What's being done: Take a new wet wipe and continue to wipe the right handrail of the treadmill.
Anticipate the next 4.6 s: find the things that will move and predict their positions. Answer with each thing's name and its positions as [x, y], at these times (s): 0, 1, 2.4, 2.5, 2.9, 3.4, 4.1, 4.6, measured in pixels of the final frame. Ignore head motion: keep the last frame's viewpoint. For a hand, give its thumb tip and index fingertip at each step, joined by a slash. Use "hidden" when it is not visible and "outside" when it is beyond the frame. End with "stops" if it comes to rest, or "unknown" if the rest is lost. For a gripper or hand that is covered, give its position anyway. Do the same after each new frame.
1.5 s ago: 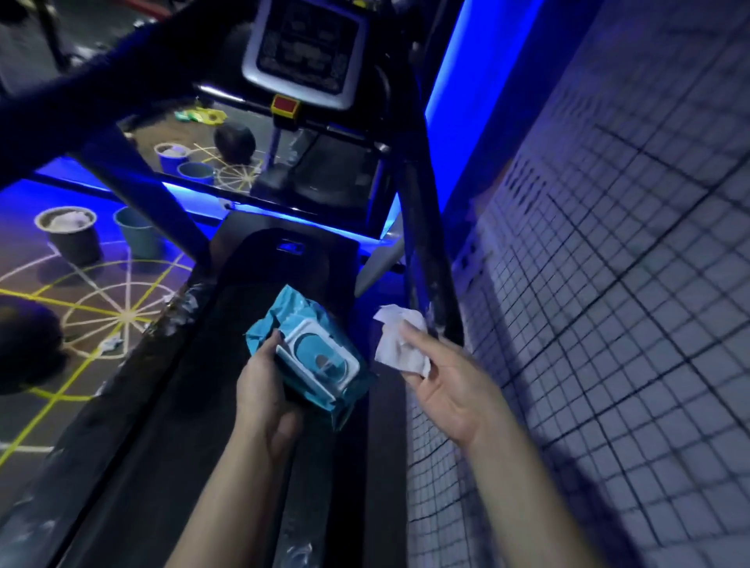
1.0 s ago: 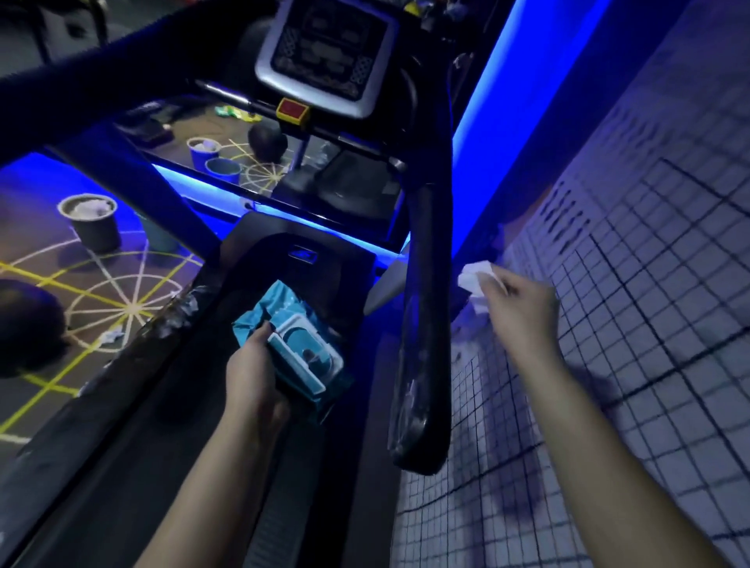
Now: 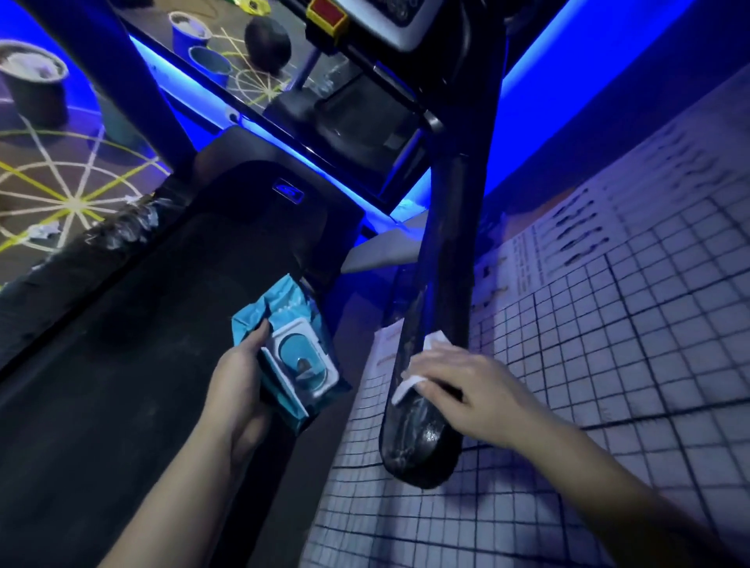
teal wet wipe pack: [293, 351] [294, 385] [277, 379] [263, 387] [228, 411] [231, 425] [215, 446] [219, 396]
white wet wipe: [422, 365] [381, 472] [385, 359] [375, 378] [358, 472] [412, 407] [317, 455] [369, 383]
left hand: [279, 320]/[304, 324] [280, 350]/[304, 356] [259, 348]/[281, 346] [245, 353]/[268, 352] [211, 373]/[238, 370] [212, 385]/[237, 385] [195, 406]/[228, 401] [195, 360]/[221, 355]
right hand: [417, 376]/[403, 388] [389, 478]/[373, 490] [400, 349]/[390, 352] [393, 369]/[384, 373] [372, 462]/[370, 471] [443, 420]/[422, 402] [338, 472]/[327, 448] [383, 369]/[370, 365]

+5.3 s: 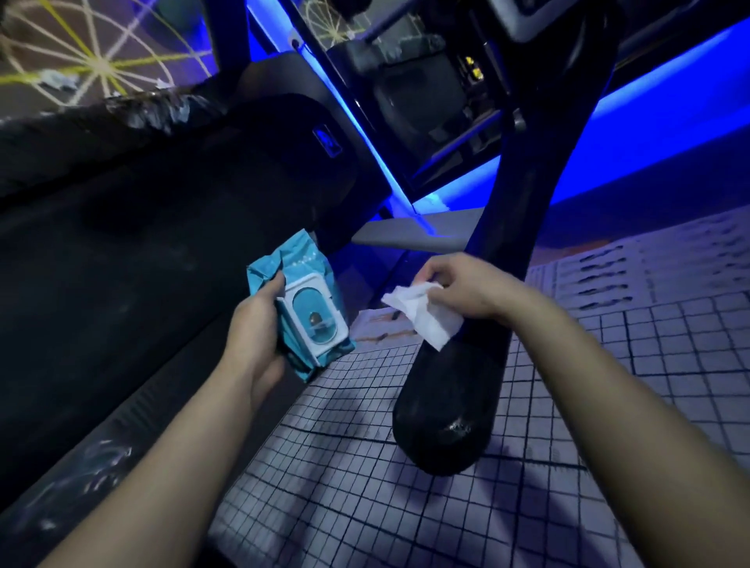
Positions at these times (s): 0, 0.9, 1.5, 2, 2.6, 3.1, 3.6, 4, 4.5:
teal wet wipe pack: [305, 305] [309, 303] [291, 306] [292, 304] [316, 323] [306, 349] [304, 361] [334, 366] [337, 365]
white wet wipe: [425, 312] [435, 292] [388, 401] [380, 435] [425, 333] [376, 441] [516, 312] [440, 427] [514, 424]
left hand: [292, 273]/[314, 276] [301, 272]/[320, 274] [279, 274]/[299, 274] [282, 262]/[303, 266] [305, 286]/[326, 291] [299, 306]/[322, 315] [298, 320]/[322, 329] [331, 323]/[352, 333] [333, 325]/[358, 335]
right hand: [429, 295]/[417, 294] [441, 296]/[445, 307] [389, 385]/[401, 395] [396, 399]/[409, 430] [439, 320]/[436, 337] [390, 427]/[388, 449] [549, 313]/[521, 324] [465, 432]/[446, 429] [553, 459]/[522, 439]

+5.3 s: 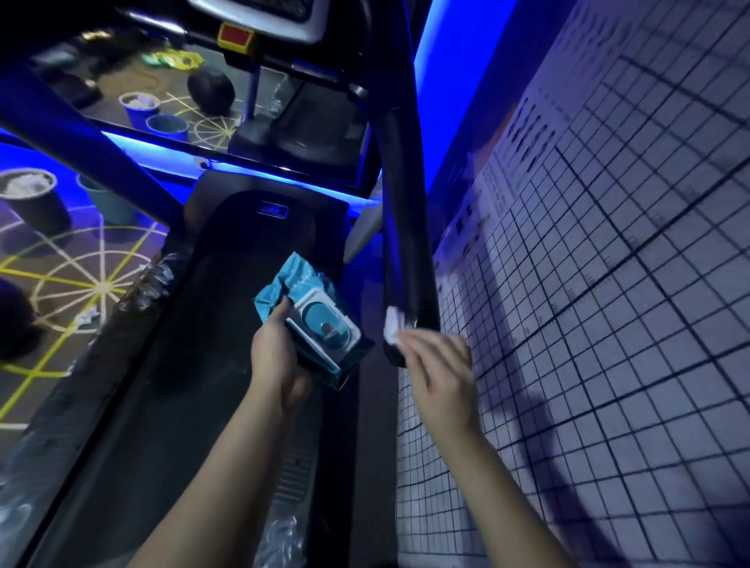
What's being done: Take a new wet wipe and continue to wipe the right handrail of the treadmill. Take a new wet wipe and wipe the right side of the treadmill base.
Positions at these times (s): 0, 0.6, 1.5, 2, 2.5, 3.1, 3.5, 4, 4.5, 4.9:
teal wet wipe pack: [314, 321] [307, 294] [159, 543] outside [220, 518] [242, 467] [247, 476] [253, 493] [246, 503] [243, 497]
white wet wipe: [394, 324] [400, 276] outside outside [274, 534] [294, 501] [285, 493] [312, 506] [296, 509] [302, 517]
left hand: [294, 295]/[315, 294] [283, 275]/[303, 269] [116, 525]/[167, 498] outside [192, 516]/[208, 505] [216, 472]/[236, 459] [220, 472]/[246, 463] [233, 482]/[258, 477] [228, 494]/[246, 496] [228, 493]/[248, 491]
right hand: [404, 344]/[398, 330] [419, 254]/[411, 255] [264, 552]/[256, 533] outside [278, 523]/[276, 513] [300, 499]/[296, 488] [292, 488]/[286, 485] [320, 500]/[313, 501] [302, 502]/[296, 504] [306, 516]/[300, 510]

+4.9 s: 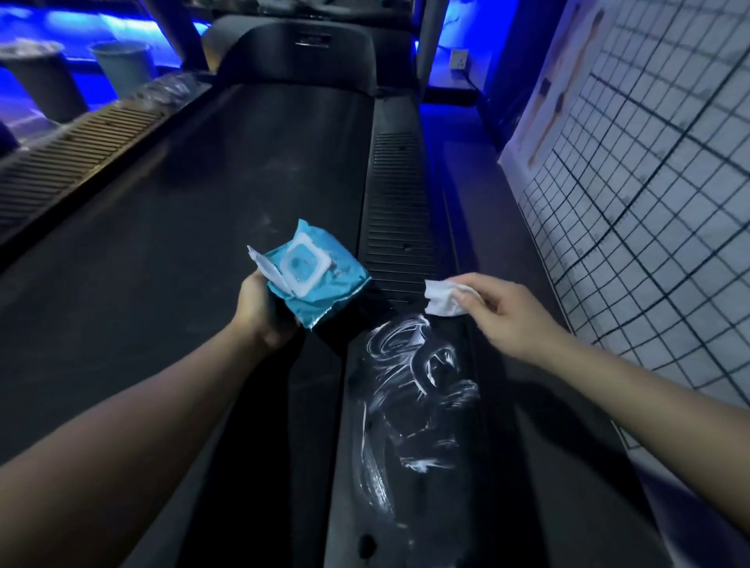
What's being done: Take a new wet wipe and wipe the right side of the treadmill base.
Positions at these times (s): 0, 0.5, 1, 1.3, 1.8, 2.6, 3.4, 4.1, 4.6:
teal wet wipe pack: [312, 273] [324, 274] [326, 280] [310, 282] [314, 282] stops
white wet wipe: [448, 297] [441, 307] [437, 340] [426, 301] [430, 347] [464, 379] [465, 385] [411, 444] [434, 408]
left hand: [279, 261]/[320, 255] [279, 251]/[319, 262] [284, 253]/[324, 264] [278, 252]/[298, 274] [281, 253]/[298, 271] [285, 254]/[303, 272] [286, 252]/[302, 266] [291, 253]/[311, 264] [289, 254]/[312, 265]
right hand: [457, 290]/[440, 285] [445, 294]/[433, 298] [435, 338]/[418, 340] [432, 285]/[410, 281] [435, 348]/[420, 347] [474, 378]/[447, 379] [467, 386]/[451, 386] [419, 449]/[401, 449] [453, 414]/[438, 418]

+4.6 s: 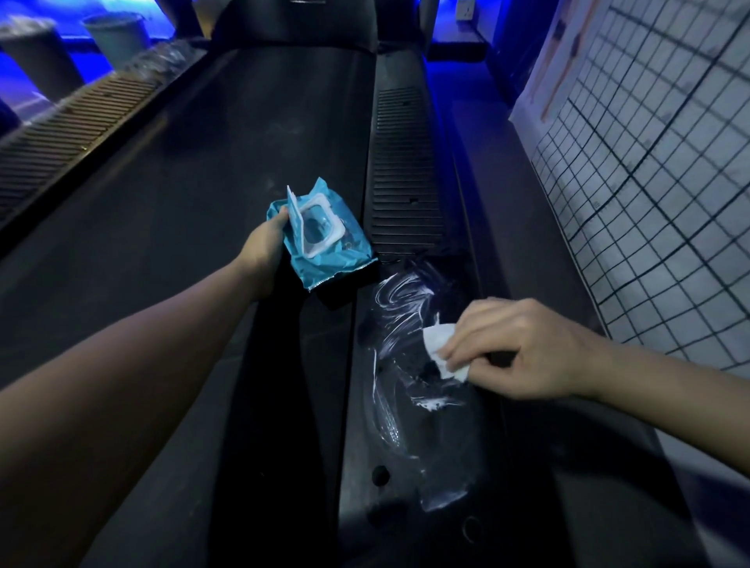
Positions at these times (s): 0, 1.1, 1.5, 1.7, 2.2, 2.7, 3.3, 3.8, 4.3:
teal wet wipe pack: [323, 235] [321, 235] [322, 235] [321, 237] [317, 237] [301, 253] [300, 278] stops
white wet wipe: [444, 350] [450, 304] [421, 322] [424, 258] [429, 267] [400, 343] [392, 341] [393, 351] [353, 363]
left hand: [294, 211]/[317, 222] [290, 209]/[314, 222] [290, 210]/[316, 223] [290, 210]/[314, 223] [284, 210]/[304, 227] [288, 223]/[297, 241] [288, 233]/[292, 267] [293, 234]/[295, 267] [296, 232]/[294, 270]
right hand: [463, 355]/[448, 359] [473, 304]/[448, 316] [461, 345]/[429, 339] [433, 289]/[413, 275] [444, 283]/[417, 277] [438, 352]/[412, 358] [422, 336]/[401, 350] [420, 342]/[406, 366] [392, 374]/[347, 385]

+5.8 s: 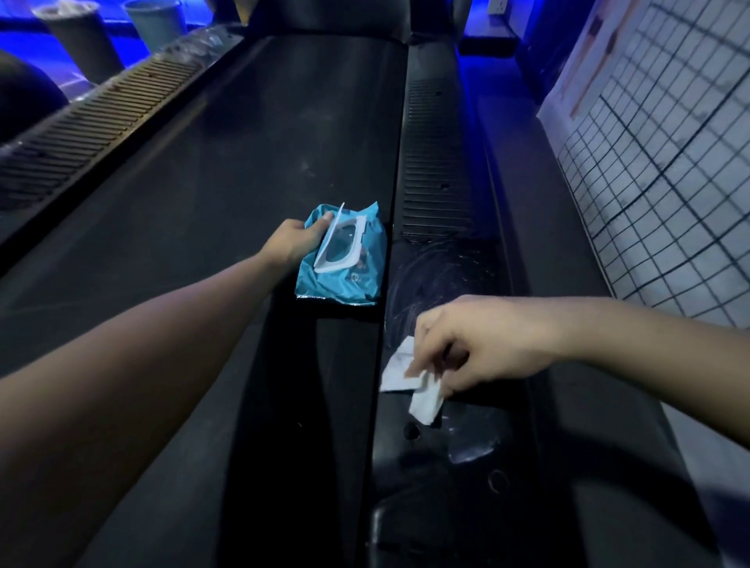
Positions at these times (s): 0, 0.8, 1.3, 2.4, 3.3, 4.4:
white wet wipe: [415, 379] [460, 368] [471, 414] [491, 409] [473, 377] [463, 313]
right hand: [439, 390]/[404, 376] [478, 372]/[456, 371] [488, 411]/[463, 412] [495, 414]/[477, 418] [478, 376]/[462, 381] [462, 317]/[448, 319]

